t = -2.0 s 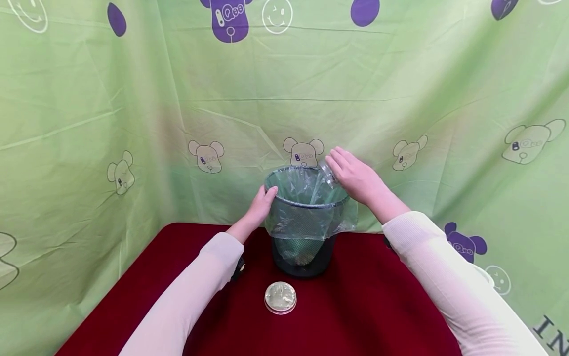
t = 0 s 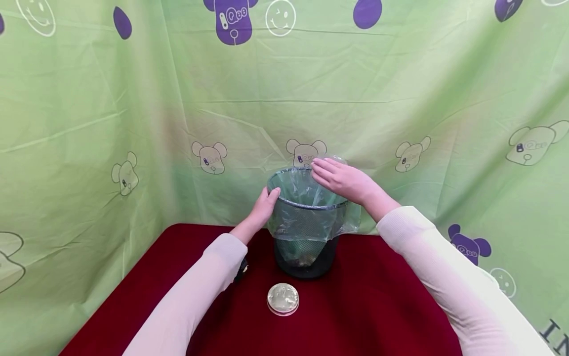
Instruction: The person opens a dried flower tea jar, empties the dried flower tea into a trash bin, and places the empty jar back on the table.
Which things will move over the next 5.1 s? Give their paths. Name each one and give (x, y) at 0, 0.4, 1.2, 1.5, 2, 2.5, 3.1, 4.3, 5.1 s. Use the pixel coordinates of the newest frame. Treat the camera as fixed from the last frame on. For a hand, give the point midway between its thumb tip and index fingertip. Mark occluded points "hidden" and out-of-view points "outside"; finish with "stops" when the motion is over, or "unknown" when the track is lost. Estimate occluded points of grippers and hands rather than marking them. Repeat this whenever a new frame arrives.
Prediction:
small clear plastic jar: (329, 172) (326, 173) (326, 173) (326, 173) (326, 171) (330, 166) (344, 160) (371, 188) (370, 224)
right hand: (325, 175) (323, 182) (322, 183) (323, 182) (324, 172) (338, 161) (354, 160) (383, 189) (382, 225)

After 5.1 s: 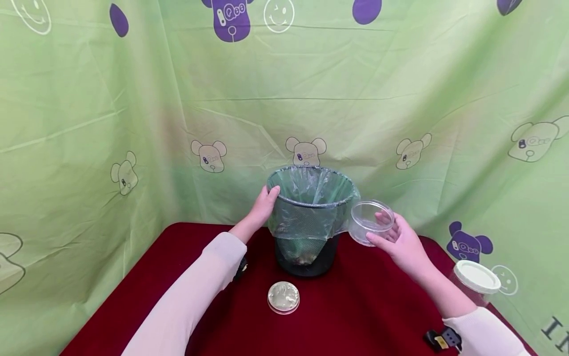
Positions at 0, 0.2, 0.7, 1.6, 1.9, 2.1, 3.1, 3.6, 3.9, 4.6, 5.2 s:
small clear plastic jar: (371, 222) (367, 232) (351, 254) (339, 281) stops
right hand: (382, 224) (379, 234) (362, 255) (349, 284) (348, 286) (350, 289) (356, 290) (386, 256) (430, 234) (502, 264) (475, 281)

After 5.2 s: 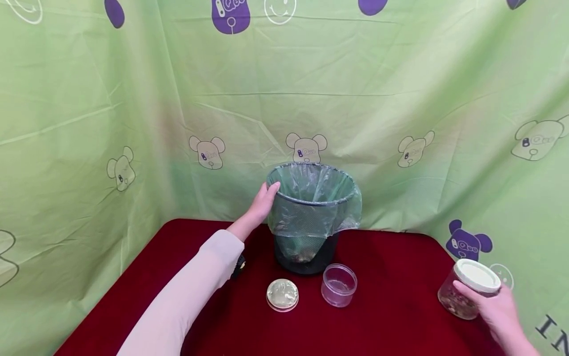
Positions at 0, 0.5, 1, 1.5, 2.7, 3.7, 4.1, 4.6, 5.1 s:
large clear tea jar with white lid: (468, 290) (469, 289) (458, 286) (439, 284) (376, 301) (329, 312) (317, 315) (306, 312) (300, 310)
left hand: (282, 180) (283, 180) (283, 180) (281, 180) (270, 184) (262, 209) (271, 230) (299, 278) (304, 292)
right hand: (476, 280) (473, 283) (467, 282) (448, 279) (382, 296) (333, 308) (321, 310) (309, 307) (302, 305)

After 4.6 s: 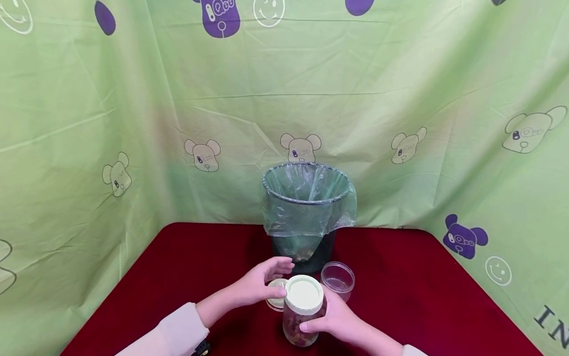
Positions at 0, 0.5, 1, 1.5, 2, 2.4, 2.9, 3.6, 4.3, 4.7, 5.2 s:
left hand: (296, 277) (301, 290) (304, 295) stops

